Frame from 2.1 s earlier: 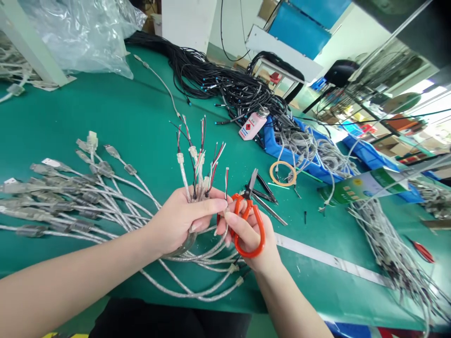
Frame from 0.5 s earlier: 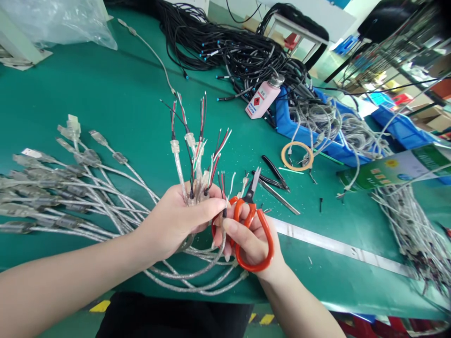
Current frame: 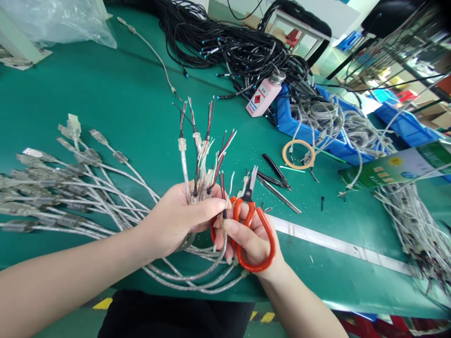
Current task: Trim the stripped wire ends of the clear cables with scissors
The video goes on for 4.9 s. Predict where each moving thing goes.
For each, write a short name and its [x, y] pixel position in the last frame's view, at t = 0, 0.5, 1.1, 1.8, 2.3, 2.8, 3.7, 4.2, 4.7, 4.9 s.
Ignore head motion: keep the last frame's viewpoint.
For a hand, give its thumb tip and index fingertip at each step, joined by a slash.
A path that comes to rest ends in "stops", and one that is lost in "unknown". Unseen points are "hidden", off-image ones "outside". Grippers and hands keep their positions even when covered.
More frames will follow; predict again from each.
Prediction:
orange-handled scissors: [247, 218] [245, 219] [249, 217] [233, 224] [229, 226] [230, 226] [237, 223] [239, 227] [241, 222] [257, 225]
bunch of clear cables: [197, 193] [195, 195] [195, 193] [182, 188] [178, 187] [179, 187] [183, 185] [188, 185] [185, 184] [183, 190]
single clear cable: [224, 245] [221, 247] [225, 243] [212, 244] [206, 244] [207, 244] [208, 238] [206, 237] [207, 234] [204, 232]
left hand: [229, 202]/[225, 211] [226, 198]/[219, 207] [234, 204]/[224, 211] [224, 187]/[225, 201] [220, 189]/[219, 201] [220, 185]/[222, 197] [218, 183]/[220, 199] [220, 192]/[218, 212] [221, 192]/[215, 200] [219, 197]/[214, 203]
right hand: [223, 223]/[219, 224] [218, 220]/[218, 226] [225, 217]/[218, 239] [212, 229]/[206, 232] [207, 231]/[202, 238] [208, 230]/[204, 237] [210, 229]/[205, 234] [205, 233]/[215, 232] [222, 230]/[224, 218] [244, 248]/[233, 217]

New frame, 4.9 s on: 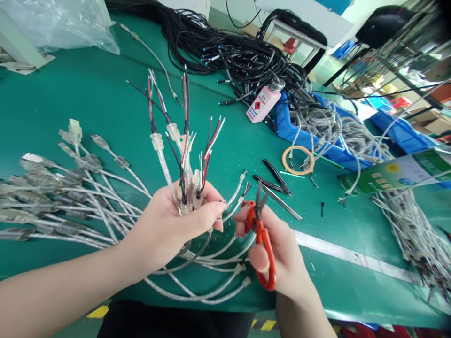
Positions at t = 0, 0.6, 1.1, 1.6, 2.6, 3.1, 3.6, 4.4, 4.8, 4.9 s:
orange-handled scissors: [260, 235] [254, 258] [298, 226] [274, 237] [274, 233] [271, 231] [271, 232] [270, 229] stops
bunch of clear cables: [185, 198] [188, 200] [193, 206] [204, 214] [202, 218] [201, 221] [202, 221] [206, 218] stops
left hand: [222, 206]/[216, 212] [226, 218]/[219, 224] [229, 225]/[222, 232] [236, 241]/[227, 247] [236, 233]/[229, 244] [232, 230]/[223, 239] [234, 230]/[225, 241] [241, 230]/[230, 242] [236, 224]/[228, 238] [235, 224]/[228, 235]
right hand: [249, 261]/[235, 226] [231, 271]/[252, 274] [274, 223]/[262, 228] [240, 240]/[244, 241] [244, 240]/[247, 249] [242, 245]/[253, 257] [241, 246]/[253, 257] [245, 240]/[256, 255] [243, 237]/[251, 249] [242, 236]/[250, 251]

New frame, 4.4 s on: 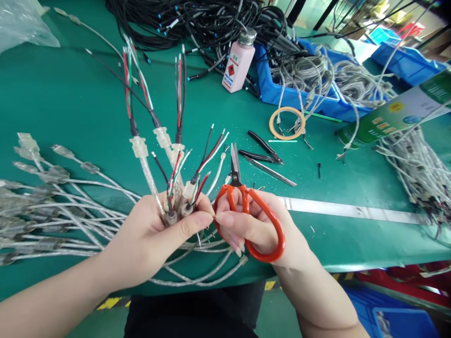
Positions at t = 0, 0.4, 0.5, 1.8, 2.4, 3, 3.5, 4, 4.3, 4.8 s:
orange-handled scissors: [242, 204] [241, 204] [241, 203] [239, 201] [241, 202] [237, 208] [232, 211] [231, 215] [231, 217] [229, 219]
bunch of clear cables: [173, 207] [173, 205] [172, 205] [174, 206] [177, 204] [153, 194] [152, 195] [152, 197] stops
single clear cable: hidden hidden hidden [192, 247] [198, 250] [184, 237] stops
left hand: [214, 211]/[206, 226] [209, 206]/[204, 222] [208, 206]/[204, 219] [209, 210]/[206, 226] [213, 214]/[207, 228] [193, 194]/[191, 208] [190, 197]/[184, 210] stops
right hand: [214, 222]/[231, 233] [212, 219]/[226, 229] [210, 218]/[225, 231] [215, 213]/[224, 227] [212, 214]/[228, 232] [229, 204]/[240, 211] [222, 206]/[238, 216] [222, 210]/[240, 229] [223, 212]/[238, 233] [208, 225]/[240, 234]

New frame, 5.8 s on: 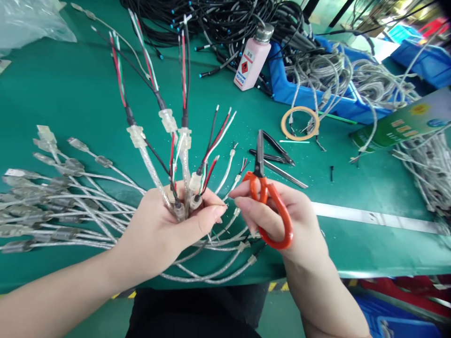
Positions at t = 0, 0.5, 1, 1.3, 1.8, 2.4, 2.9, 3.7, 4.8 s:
orange-handled scissors: [264, 194] [255, 205] [258, 205] [258, 205] [260, 203] [257, 207] [265, 201] [264, 200] [260, 204]
bunch of clear cables: [180, 201] [187, 205] [189, 205] [190, 203] [189, 202] [187, 202] [190, 199] stops
single clear cable: [200, 247] hidden hidden hidden hidden [216, 244] [214, 243] hidden [213, 247]
left hand: [220, 206]/[216, 219] [219, 213]/[220, 224] [221, 211]/[222, 223] [221, 211]/[220, 224] [223, 210]/[218, 226] [221, 212]/[218, 222] [223, 210]/[220, 219] [221, 210]/[219, 221] [223, 213]/[217, 231]
right hand: [236, 201]/[234, 199] [229, 208]/[228, 214] [229, 208]/[227, 213] [229, 207]/[228, 213] [230, 204]/[229, 215] [226, 205]/[234, 216] [234, 200]/[235, 209] [231, 201]/[230, 202] [227, 206]/[230, 212]

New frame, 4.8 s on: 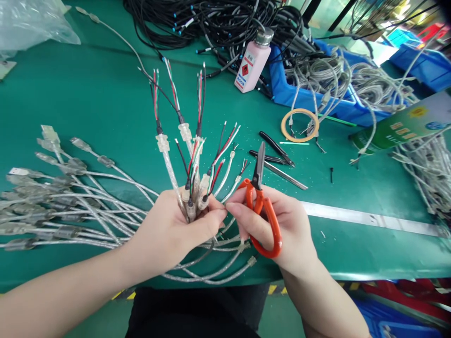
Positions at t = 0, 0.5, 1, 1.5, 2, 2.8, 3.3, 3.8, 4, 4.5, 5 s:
orange-handled scissors: [259, 204] [262, 204] [258, 206] [257, 205] [259, 208] [266, 199] [238, 210] [237, 208] [238, 208] [250, 194] [255, 148]
bunch of clear cables: [192, 201] [190, 201] [190, 202] [190, 203] [190, 201] [187, 201] [172, 190] [171, 191] [171, 191] [173, 189] [168, 187]
single clear cable: [212, 246] [213, 245] [210, 248] [210, 248] [212, 250] [217, 250] [209, 235] [208, 234] [208, 234] [208, 237] [208, 230]
left hand: [223, 212]/[217, 230] [221, 212]/[215, 227] [221, 213]/[212, 228] [220, 213]/[212, 228] [221, 215]/[214, 231] [223, 212]/[219, 225] [210, 194]/[209, 200] [209, 192]/[210, 200] [209, 193]/[210, 203] [209, 190]/[209, 197] [210, 184]/[211, 189]
right hand: [227, 206]/[230, 211] [228, 206]/[229, 213] [229, 208]/[229, 213] [227, 209]/[228, 212] [228, 209]/[231, 212] [230, 206]/[229, 212] [217, 225]/[238, 216] [220, 221]/[243, 217] [222, 218]/[243, 217] [232, 198]/[244, 198] [252, 170]/[255, 163]

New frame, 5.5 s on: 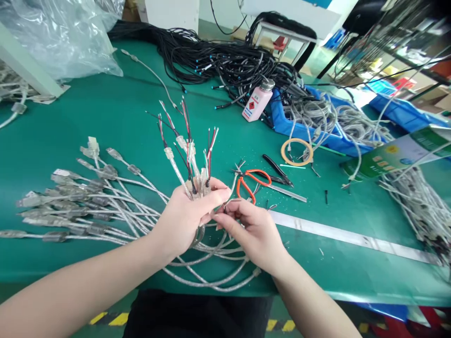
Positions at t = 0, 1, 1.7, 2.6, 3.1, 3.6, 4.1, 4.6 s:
bunch of clear cables: [196, 191] [197, 186] [190, 186] [187, 186] [191, 187] [186, 189] [183, 189] [189, 186]
single clear cable: [225, 235] [233, 229] [222, 237] [218, 241] [226, 234] [221, 239] [216, 245] [228, 237]
left hand: [229, 190]/[224, 196] [236, 194]/[226, 202] [226, 185]/[229, 193] [223, 185]/[223, 192] [229, 187]/[222, 182] [222, 186]/[219, 194] [219, 187]/[216, 197] [223, 181]/[226, 187]
right hand: [214, 218]/[219, 221] [228, 208]/[228, 211] [221, 217]/[218, 224] [216, 221]/[216, 230] [227, 214]/[224, 219] [221, 220]/[224, 225] [215, 227]/[218, 231] [229, 216]/[226, 222]

